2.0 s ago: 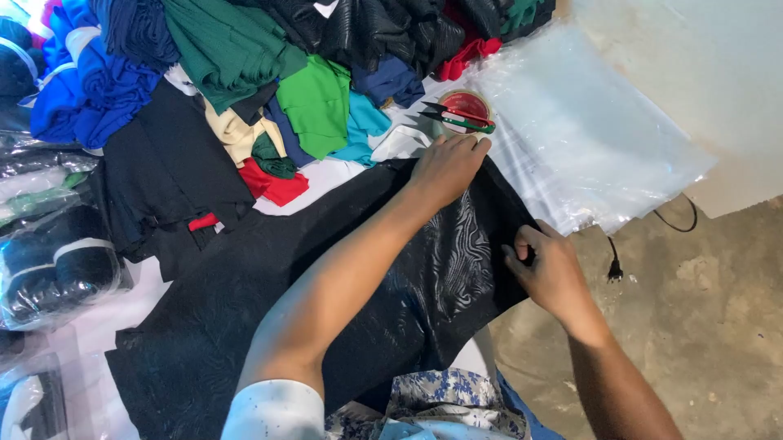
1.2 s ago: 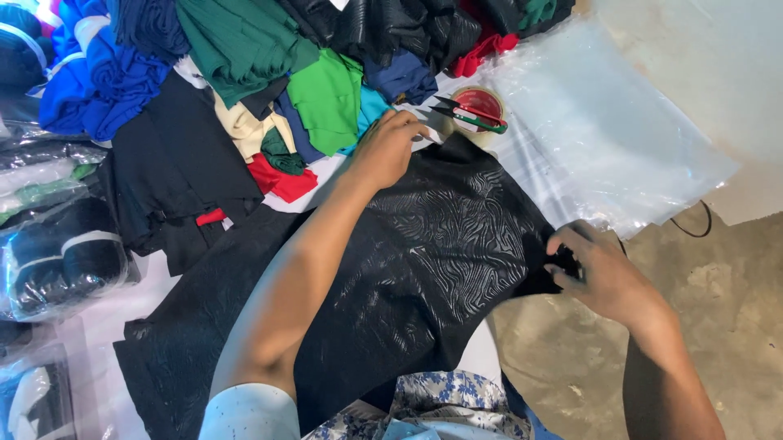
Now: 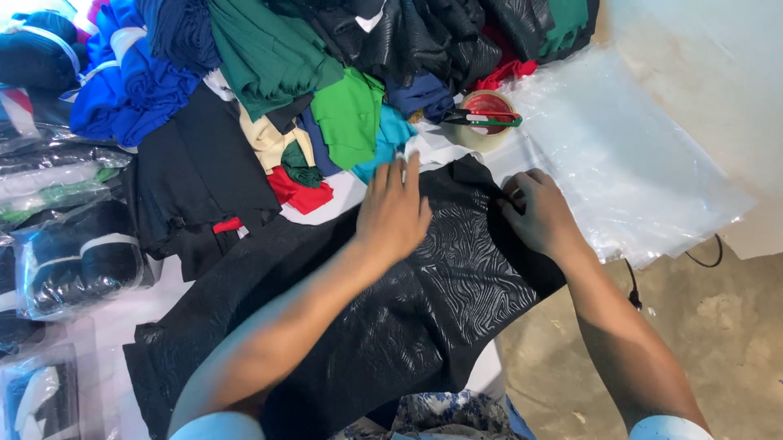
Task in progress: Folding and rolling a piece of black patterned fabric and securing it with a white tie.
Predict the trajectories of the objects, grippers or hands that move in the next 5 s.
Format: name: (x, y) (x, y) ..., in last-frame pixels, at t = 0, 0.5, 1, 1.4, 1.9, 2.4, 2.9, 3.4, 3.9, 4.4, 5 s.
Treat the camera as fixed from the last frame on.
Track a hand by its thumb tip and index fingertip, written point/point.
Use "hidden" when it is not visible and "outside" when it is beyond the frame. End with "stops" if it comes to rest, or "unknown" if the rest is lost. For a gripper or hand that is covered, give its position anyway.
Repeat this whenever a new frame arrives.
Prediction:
black patterned fabric: (367, 299) (346, 306) (339, 302) (336, 317) (330, 313) (329, 317) (321, 323) (352, 321) (370, 305) (353, 310) (352, 315)
white fabric tie strips: (434, 150) (434, 150) (434, 150) (434, 150) (434, 150) (417, 166) (412, 154) stops
left hand: (423, 200)/(415, 153) (421, 275)/(408, 225) (419, 283)/(393, 225) (420, 280)/(417, 238) (397, 268)/(397, 273) (402, 261)/(404, 245) (391, 258)/(368, 199) (430, 194)/(463, 184) (470, 161)/(464, 141) (249, 296)/(245, 262) (213, 369)/(158, 331)
right hand: (502, 203)/(506, 191) (490, 187)/(501, 172) (494, 178)/(498, 172) (431, 242)/(422, 224) (436, 226)/(425, 205) (434, 182)/(441, 178) (471, 314)/(464, 266) (542, 293)/(551, 298) (571, 273)/(565, 292) (519, 266)/(528, 255) (418, 260)/(404, 212)

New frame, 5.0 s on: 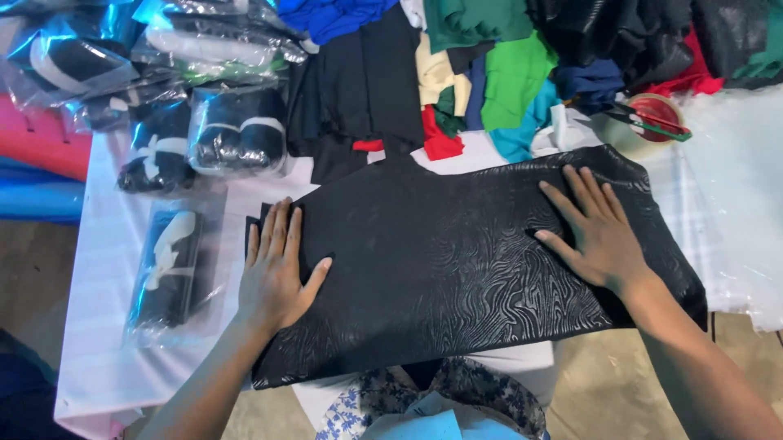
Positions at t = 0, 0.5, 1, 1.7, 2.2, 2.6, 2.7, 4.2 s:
black patterned fabric: (453, 263) (451, 266) (444, 262) (420, 265) stops
left hand: (329, 259)/(298, 209) (303, 250)/(260, 207) (256, 230)/(242, 222) (231, 229)/(209, 212) (258, 248)/(253, 219) (229, 234)/(217, 207) (230, 233)/(223, 208) (245, 230)/(238, 213)
right hand: (542, 232)/(543, 182) (554, 230)/(557, 180) (436, 221)/(426, 199) (279, 223)/(275, 216) (281, 235)/(268, 218) (271, 228)/(255, 212) (275, 236)/(254, 212) (262, 209)/(259, 212)

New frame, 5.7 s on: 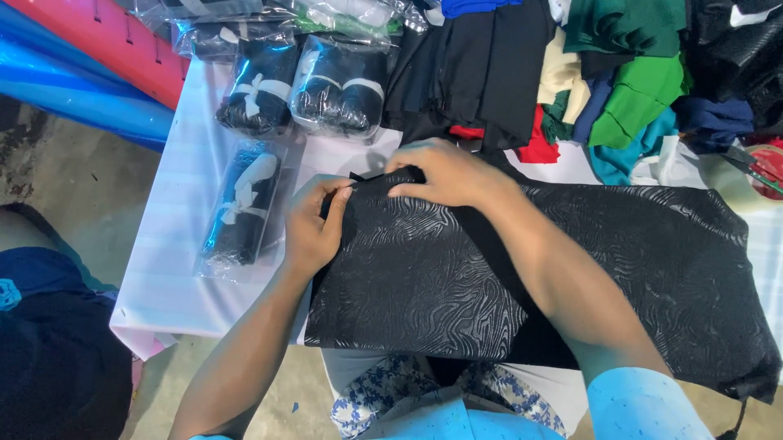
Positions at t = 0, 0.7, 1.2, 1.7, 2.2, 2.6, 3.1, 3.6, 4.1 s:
black patterned fabric: (514, 269) (521, 272) (535, 279) (533, 270) (538, 277) (536, 273) (530, 276) (524, 274) (531, 262)
left hand: (345, 183)/(348, 181) (366, 200)/(356, 174) (354, 188)/(355, 170) (354, 188)/(343, 164) (354, 191)/(347, 167) (356, 189)/(356, 166) (406, 193)/(391, 168) (396, 171)/(396, 148) (402, 245)/(400, 199)
right hand: (387, 190)/(389, 175) (449, 180)/(455, 171) (511, 167)/(522, 150) (697, 215)/(705, 196) (719, 243)/(719, 233) (700, 222)/(688, 202) (589, 203)/(590, 176) (594, 187)/(593, 182) (593, 249)/(601, 209)

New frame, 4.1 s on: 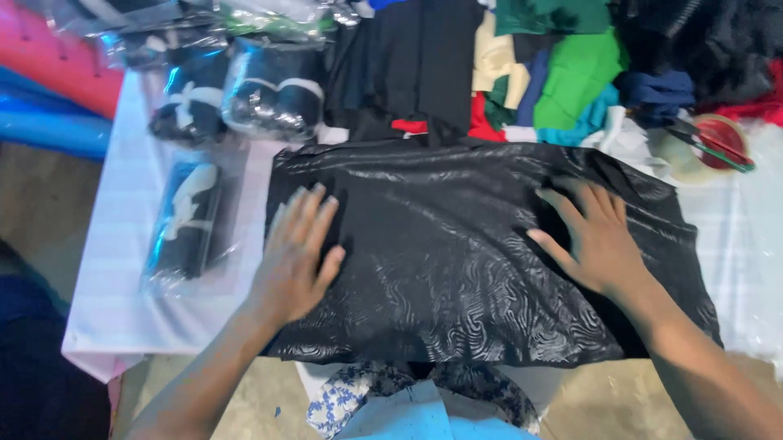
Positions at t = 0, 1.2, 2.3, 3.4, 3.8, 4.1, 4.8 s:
left hand: (340, 249)/(334, 202) (342, 173)/(342, 159) (337, 183)/(340, 190) (337, 182)/(345, 175) (334, 179)/(340, 174) (311, 163)/(316, 153) (378, 245)/(377, 194)
right hand: (533, 235)/(541, 193) (441, 148)/(440, 140) (441, 171)/(444, 177) (454, 176)/(439, 165) (441, 177)/(431, 169) (448, 147)/(449, 133) (520, 220)/(528, 204)

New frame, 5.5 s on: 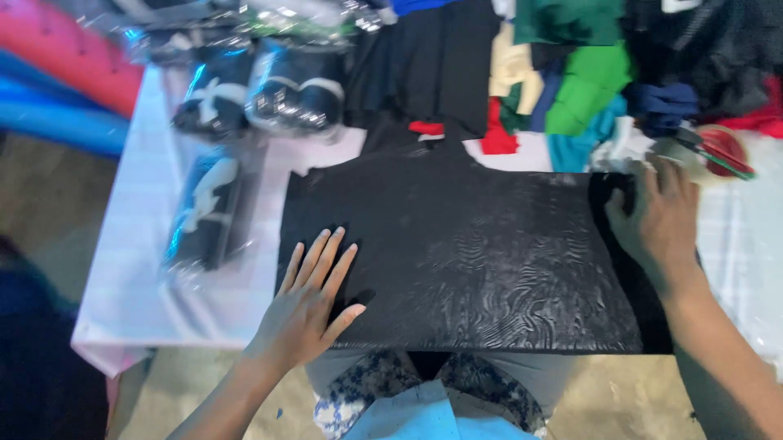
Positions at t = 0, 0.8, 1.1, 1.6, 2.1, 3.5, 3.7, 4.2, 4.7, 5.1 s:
black patterned fabric: (471, 257) (453, 265) (459, 273) (472, 268) (474, 268) (471, 268) (476, 271) (494, 272) (514, 270) (519, 268)
left hand: (365, 306)/(356, 247) (292, 328)/(258, 308) (290, 325)/(263, 308) (296, 340)/(290, 327) (323, 355)/(316, 338) (302, 361)/(298, 370) (296, 371)/(289, 378) (334, 388)/(339, 382) (417, 396)/(427, 390) (433, 387)/(438, 388)
right hand: (619, 194)/(634, 163) (315, 219)/(291, 220) (302, 208)/(277, 226) (306, 195)/(298, 205) (318, 190)/(309, 200) (318, 185)/(308, 194) (319, 175)/(315, 186) (388, 166)/(359, 184) (425, 164)/(399, 184) (455, 181)/(426, 174)

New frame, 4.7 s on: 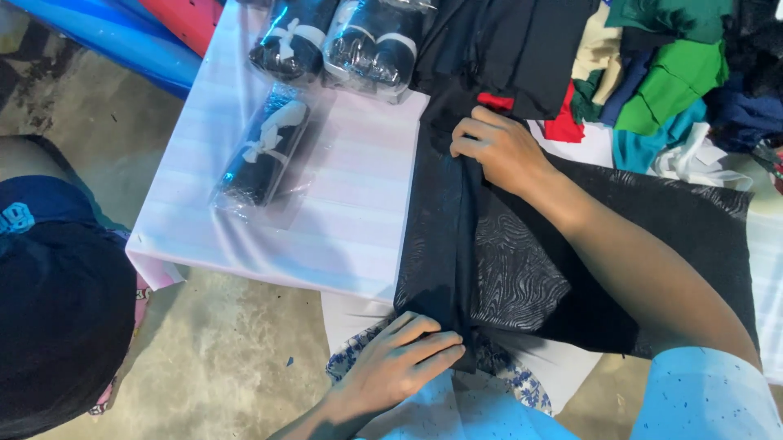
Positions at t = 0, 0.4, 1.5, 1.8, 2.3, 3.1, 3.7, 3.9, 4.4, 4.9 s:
left hand: (450, 353)/(462, 348) (464, 349)/(470, 351) (395, 341)/(395, 340) (399, 337)/(398, 349) (382, 316)/(389, 320) (423, 132)/(424, 125) (420, 131)/(433, 117) (421, 135)/(429, 127) (426, 145)/(425, 149) (424, 146)/(425, 139)
right hand: (490, 137)/(461, 152) (517, 158)/(490, 146) (392, 222)/(402, 212) (390, 213)/(399, 203) (466, 153)/(460, 138) (510, 139)/(518, 133) (515, 133)/(518, 124) (516, 137)/(515, 126) (521, 171)/(515, 172) (515, 167)/(517, 159)

